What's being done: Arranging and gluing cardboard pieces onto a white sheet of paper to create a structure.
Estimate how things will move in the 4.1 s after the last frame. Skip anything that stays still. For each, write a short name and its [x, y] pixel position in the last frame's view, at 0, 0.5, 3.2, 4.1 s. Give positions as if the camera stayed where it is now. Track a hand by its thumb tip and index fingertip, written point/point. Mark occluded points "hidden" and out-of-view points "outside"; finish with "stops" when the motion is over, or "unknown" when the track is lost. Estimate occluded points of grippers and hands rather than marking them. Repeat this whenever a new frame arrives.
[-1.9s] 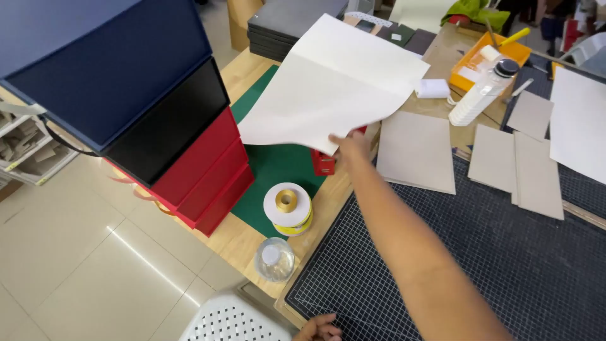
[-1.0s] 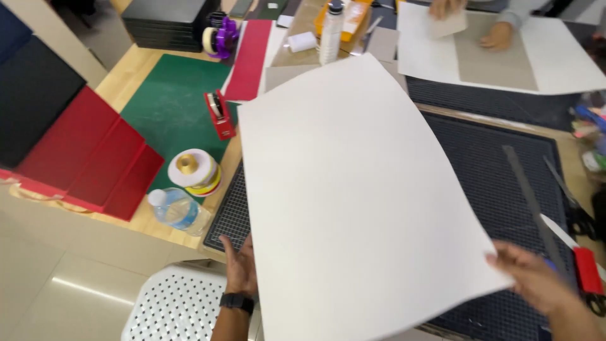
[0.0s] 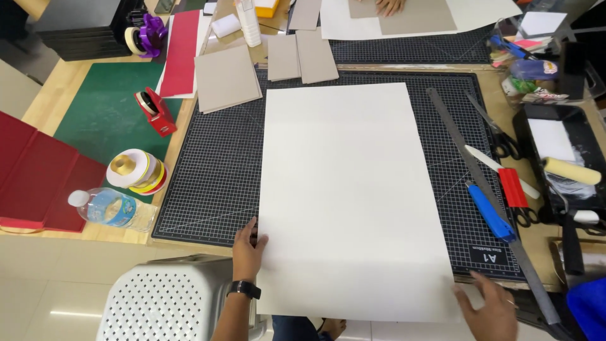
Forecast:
large white paper sheet: [348, 194] [346, 202] [358, 202] [358, 202]
wide grey cardboard panel: [227, 78] [227, 78] [209, 63] [326, 167]
wide grey cardboard panel: hidden hidden [223, 85] [285, 174]
left hand: [264, 237]/[253, 218] [255, 248]/[250, 227] [187, 90]/[185, 92] [276, 194]/[284, 194]
right hand: [455, 289]/[472, 272] [390, 308]/[400, 274] [376, 211]/[389, 202] [358, 182]/[367, 184]

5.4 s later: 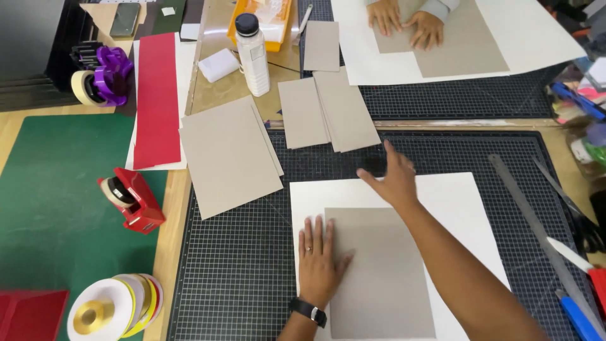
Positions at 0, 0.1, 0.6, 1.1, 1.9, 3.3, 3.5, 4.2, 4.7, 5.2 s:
wide grey cardboard panel: [377, 273] [378, 265] [378, 265] [378, 265] [378, 265] [378, 265] [378, 265] [378, 265] [404, 268] [400, 263]
narrow grey cardboard strip: [347, 110] [347, 110] [342, 108] [374, 151] [363, 292] [311, 261] [314, 257] [308, 261] [337, 291] [334, 284]
narrow grey cardboard strip: hidden hidden [346, 110] [377, 152] [412, 274] [453, 263] stops
left hand: [353, 251]/[330, 220] [352, 250]/[330, 219] [352, 250]/[329, 218] [348, 249]/[331, 223] [338, 304]/[325, 282] [298, 279]/[285, 259] [297, 275]/[287, 256] [294, 280]/[283, 258] [324, 324]/[313, 296] [329, 314]/[307, 289]
right hand: [360, 173]/[389, 142] [345, 155]/[377, 124] [337, 148]/[372, 111] [374, 200]/[397, 168] outside/[432, 305] [448, 328]/[478, 303] [458, 326]/[484, 299] [459, 326]/[492, 298] [477, 339]/[493, 319] [448, 307]/[468, 295]

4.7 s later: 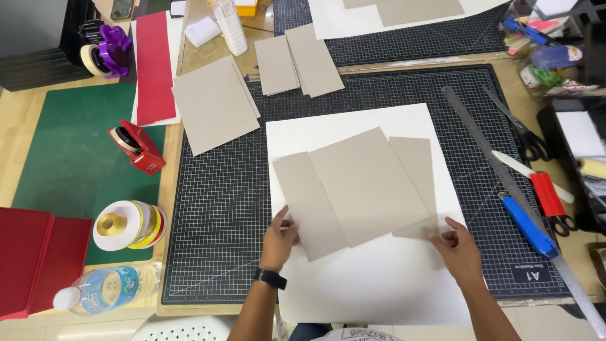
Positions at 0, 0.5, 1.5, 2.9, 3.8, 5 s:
wide grey cardboard panel: [367, 186] [366, 185] [366, 216] [358, 196] stops
narrow grey cardboard strip: [308, 206] [307, 203] [302, 231] [295, 197] stops
narrow grey cardboard strip: [417, 185] [413, 181] [413, 181] [407, 165] [425, 187] [423, 190]
left hand: [294, 224]/[286, 208] [299, 221]/[282, 205] [289, 317]/[282, 313] [348, 255]/[338, 213] [319, 261]/[307, 210] [315, 250]/[306, 207]
right hand: [429, 235]/[445, 222] [401, 209]/[420, 200] [469, 289]/[499, 289] [398, 187]/[432, 180] [444, 199]/[451, 189] [435, 206]/[451, 194]

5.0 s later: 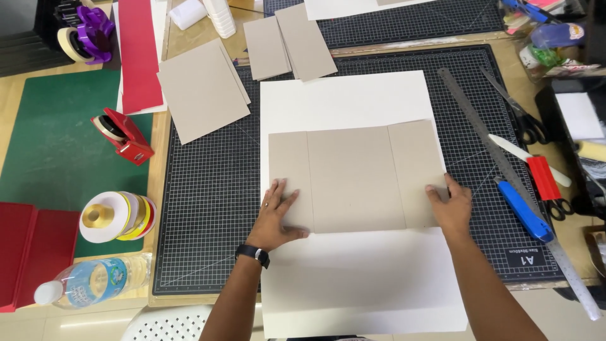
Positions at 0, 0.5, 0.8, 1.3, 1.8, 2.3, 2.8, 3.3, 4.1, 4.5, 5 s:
yellow glue roller with black handle: [591, 169] [591, 169] [591, 169] [591, 169] [591, 169] [591, 169] [591, 169] [591, 169] [591, 169] outside outside
left hand: [309, 236]/[299, 193] [304, 234]/[297, 193] [307, 232]/[296, 190] [292, 268]/[272, 240] [300, 273]/[282, 245] [332, 238]/[320, 201] [334, 236]/[323, 199] [403, 236]/[409, 209] [309, 240]/[305, 202] [447, 240]/[453, 213] [591, 228]/[594, 220]
right hand: [430, 190]/[447, 177] [423, 193]/[443, 180] [422, 195]/[445, 180] [431, 268]/[443, 241] [442, 271]/[453, 243] [417, 228]/[430, 205] [415, 226]/[427, 202] [410, 228]/[419, 204] [411, 229]/[419, 205] [575, 227]/outside outside

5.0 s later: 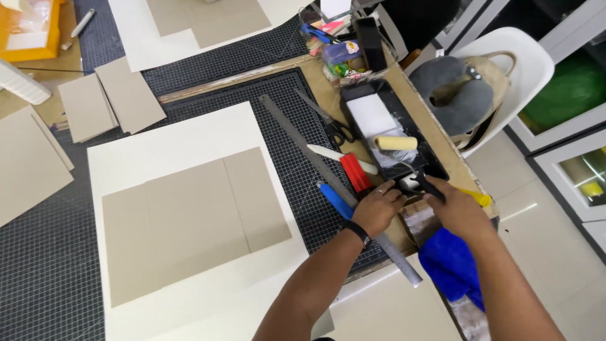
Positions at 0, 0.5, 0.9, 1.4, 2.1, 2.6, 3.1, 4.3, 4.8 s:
yellow glue roller with black handle: [405, 165] [381, 134] [384, 130] [402, 144] [410, 161] [402, 144] [383, 132] [403, 148] [391, 143]
left hand: [404, 208]/[405, 200] [404, 202]/[404, 200] [404, 201]/[403, 200] [394, 203]/[401, 204] [392, 200]/[400, 191] [391, 202]/[401, 190] [396, 202]/[402, 192] [392, 203]/[402, 190] [392, 207]/[403, 190]
right hand: [427, 199]/[426, 180] [407, 163]/[399, 149] [414, 147]/[406, 140] [436, 154]/[428, 146] [447, 158]/[437, 156] [434, 151]/[425, 143] [413, 145]/[406, 138] [440, 157]/[433, 149] [430, 152]/[424, 143]

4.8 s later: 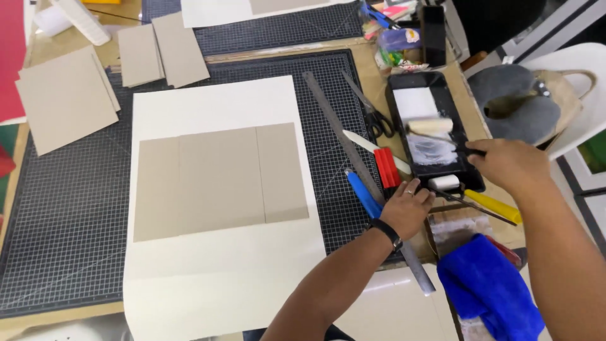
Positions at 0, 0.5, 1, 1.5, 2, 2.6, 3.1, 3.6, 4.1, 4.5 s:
yellow glue roller with black handle: [437, 137] [440, 125] [249, 183] [229, 160] [227, 144] [237, 153] [239, 136] [252, 150] [249, 193] [260, 204]
left hand: [418, 207]/[434, 192] [387, 221]/[402, 197] [276, 242]/[273, 211] [272, 245]/[274, 217] [273, 243]/[274, 217] [269, 238]/[271, 222] [263, 231]/[267, 224] [262, 231]/[267, 224] [259, 240]/[264, 224] [265, 243]/[267, 224]
right hand: [478, 156]/[473, 147] [473, 169]/[473, 153] [279, 226]/[280, 209] [245, 205]/[252, 192] [246, 181]/[250, 167] [257, 184]/[259, 172] [262, 168]/[265, 156] [271, 171]/[278, 161] [267, 231]/[274, 213] [276, 250]/[282, 228]

